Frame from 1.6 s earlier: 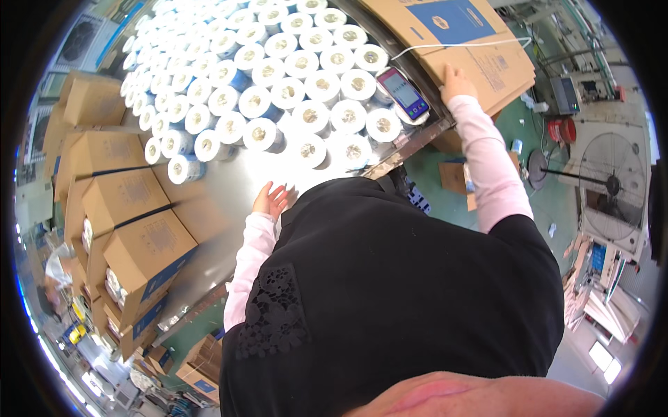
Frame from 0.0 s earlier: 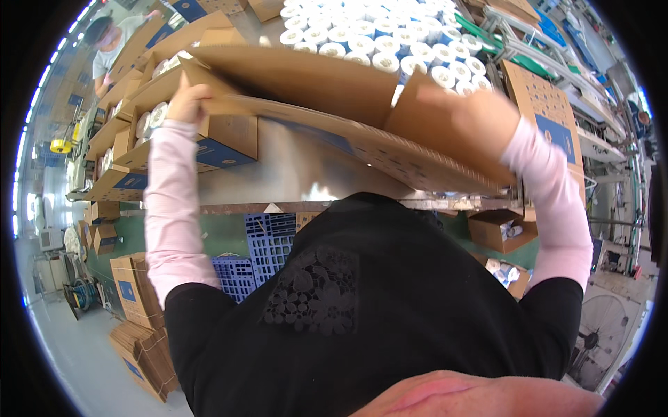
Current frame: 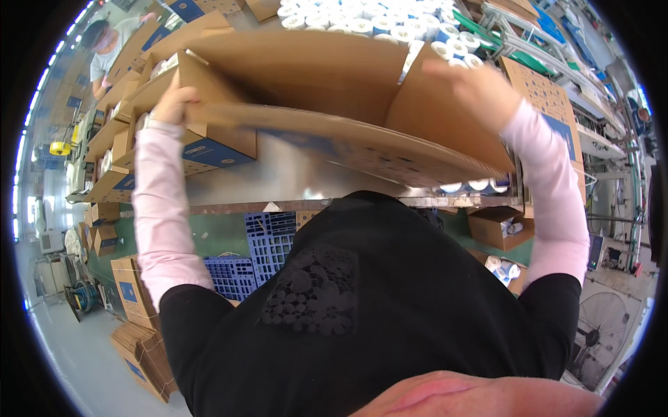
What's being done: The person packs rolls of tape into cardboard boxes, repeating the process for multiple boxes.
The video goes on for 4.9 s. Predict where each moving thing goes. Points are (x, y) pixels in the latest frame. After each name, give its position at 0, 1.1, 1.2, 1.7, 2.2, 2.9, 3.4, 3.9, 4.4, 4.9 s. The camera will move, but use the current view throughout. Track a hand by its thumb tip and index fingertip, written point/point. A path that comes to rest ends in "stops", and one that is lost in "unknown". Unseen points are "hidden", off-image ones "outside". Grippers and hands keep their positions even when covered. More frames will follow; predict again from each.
brown cardboard box with blue label: (344, 109) (391, 119) (392, 114) (336, 113) (337, 120) (367, 120) (373, 102) (358, 91) (340, 108) (354, 84)
left hand: (195, 94)/(198, 60) (265, 104)/(288, 104) (281, 138)/(289, 137) (219, 52)/(241, 45) (400, 89)/(395, 89) (438, 163)/(428, 148) (425, 135)/(422, 136) (374, 121)/(378, 112) (352, 147)/(352, 136) (396, 117)/(396, 123)
right hand: (457, 86)/(426, 67) (498, 108)/(497, 97) (505, 119)/(497, 115) (420, 145)/(410, 144) (393, 159)/(383, 162) (405, 93)/(389, 93) (392, 58)/(393, 25) (428, 78)/(416, 76) (363, 97)/(355, 102) (405, 100)/(393, 104)

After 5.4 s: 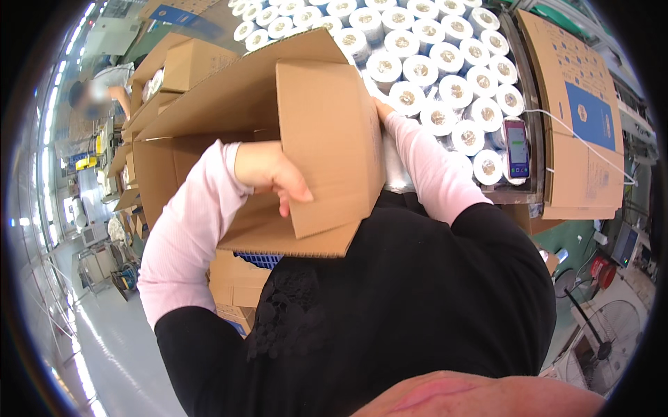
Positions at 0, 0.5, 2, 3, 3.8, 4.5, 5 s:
brown cardboard box with blue label: (261, 146) (272, 120) (353, 104) (264, 121) (230, 171) (360, 104) (252, 158)
left hand: (299, 195)/(325, 180) (293, 171)/(326, 143) (214, 142)/(239, 127) (217, 62)/(223, 66) (179, 276)/(206, 224) (255, 155)/(270, 151) (95, 221)/(113, 185)
right hand: (367, 88)/(359, 94) (360, 97)/(358, 101) (511, 104)/(513, 85) (368, 109)/(367, 111) (310, 48)/(276, 22) (487, 87)/(489, 67) (407, 112)/(374, 109)

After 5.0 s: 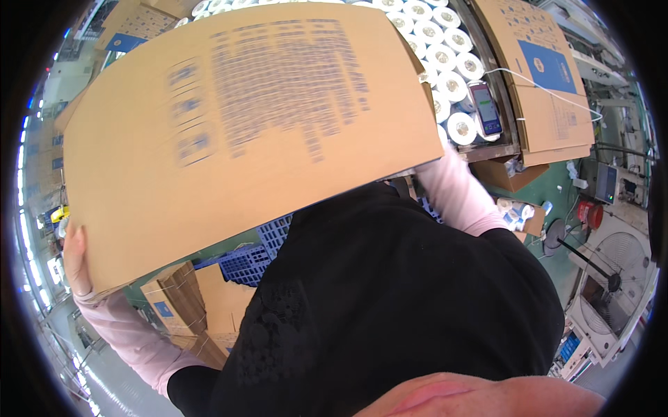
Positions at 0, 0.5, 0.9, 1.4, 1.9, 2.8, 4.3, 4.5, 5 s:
brown cardboard box with blue label: (250, 136) (227, 115) (252, 128) (266, 124) (291, 137) (293, 153) (298, 136) stops
pair of wrapped white rolls: hidden hidden hidden hidden hidden (257, 77) (316, 141) (305, 128) (305, 128)
pair of wrapped white rolls: hidden hidden hidden hidden hidden hidden (286, 25) (286, 25) (289, 53)
left hand: (77, 233)/(95, 191) (303, 106)/(308, 95) (390, 120)/(389, 135) (397, 101)/(392, 105) (189, 177)/(198, 174) (264, 85)/(262, 76) (326, 148)/(321, 140) (324, 84)/(342, 83) (297, 60)/(292, 47)
right hand: (389, 81)/(356, 86) (333, 144)/(329, 147) (333, 63)/(324, 71) (349, 30)/(347, 4) (383, 92)/(378, 72) (299, 98)/(309, 92) (306, 72)/(301, 68) (364, 40)/(362, 34) (355, 70)/(360, 57)

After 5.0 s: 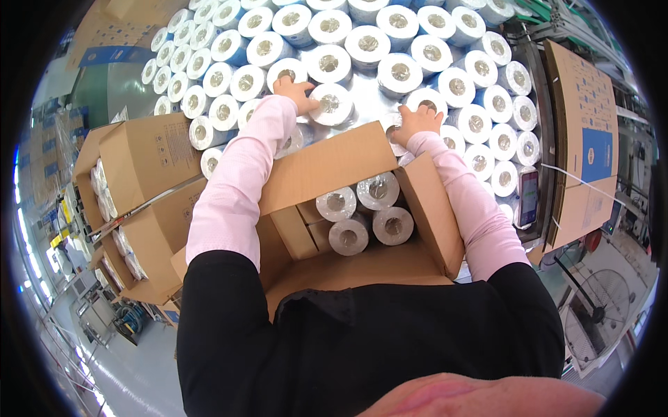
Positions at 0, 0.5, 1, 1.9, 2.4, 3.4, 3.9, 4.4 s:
pair of wrapped white rolls: (309, 92) (217, 120) (262, 250) (283, 247) (283, 247) hidden hidden hidden
pair of wrapped white rolls: (415, 120) (467, 51) (303, 234) (306, 231) (306, 231) hidden hidden hidden
pair of wrapped white rolls: hidden hidden hidden (281, 119) (215, 296) (247, 302) (263, 304) (263, 304)
pair of wrapped white rolls: hidden hidden hidden (423, 79) (396, 152) (297, 241) stops
pair of wrapped white rolls: hidden hidden hidden hidden hidden (311, 84) (228, 192) (335, 259)
pair of wrapped white rolls: hidden hidden hidden hidden hidden (450, 91) (494, 49) (378, 206)
left hand: (321, 108)/(312, 83) (175, 143)/(183, 118) (269, 263)/(269, 251) (281, 118)/(277, 104) (201, 287)/(208, 267) (327, 85)/(308, 72) (268, 188)/(262, 138) (333, 228)/(338, 208)
right hand: (397, 132)/(402, 110) (442, 78)/(429, 67) (307, 248)/(298, 236) (418, 89)/(411, 77) (367, 218)/(319, 181) (445, 95)/(447, 80) (505, 72)/(481, 49) (378, 236)/(378, 225)

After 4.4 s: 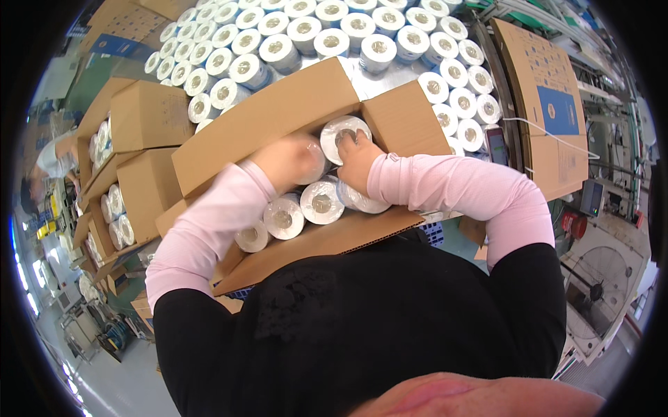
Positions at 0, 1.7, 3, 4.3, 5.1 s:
brown cardboard box with blue label: (308, 177) (308, 177) (308, 177) (294, 191) (245, 186)
pair of wrapped white rolls: (316, 185) (293, 161) hidden hidden hidden
pair of wrapped white rolls: (355, 165) (334, 144) hidden hidden hidden
left hand: (314, 165)/(318, 151) (227, 239)/(231, 218) (285, 184)/(293, 155) (183, 250)/(179, 247) (164, 180)/(179, 174)
right hand: (356, 175)/(355, 169) (264, 224)/(245, 208) (382, 124)/(365, 116) (368, 186)/(356, 161) (312, 192)/(326, 154)

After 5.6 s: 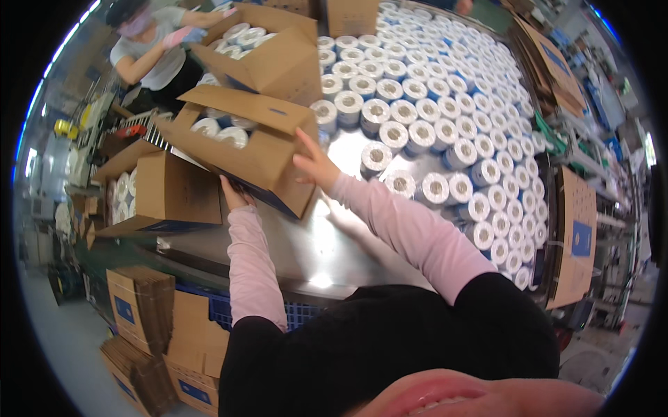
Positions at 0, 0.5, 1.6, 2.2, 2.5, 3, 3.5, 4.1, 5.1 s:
brown cardboard box with blue label: (574, 236) (574, 236) (618, 251) (421, 277) (382, 254) (451, 250) (431, 248) (448, 225) (376, 217)
left hand: (220, 180)/(229, 169) (359, 240)/(360, 247) (428, 168)/(433, 166) (299, 169)/(279, 145) (277, 184)/(246, 166) (284, 300)/(291, 214) (400, 269)/(400, 230) (310, 265)/(311, 257) (270, 207)/(270, 214)
right hand: (294, 166)/(297, 143) (515, 217)/(517, 211) (631, 271)/(635, 266) (512, 334)/(496, 309) (510, 329)/(493, 290) (562, 248)/(551, 238) (525, 208)/(534, 181) (541, 236)/(523, 235) (465, 228)/(468, 217)

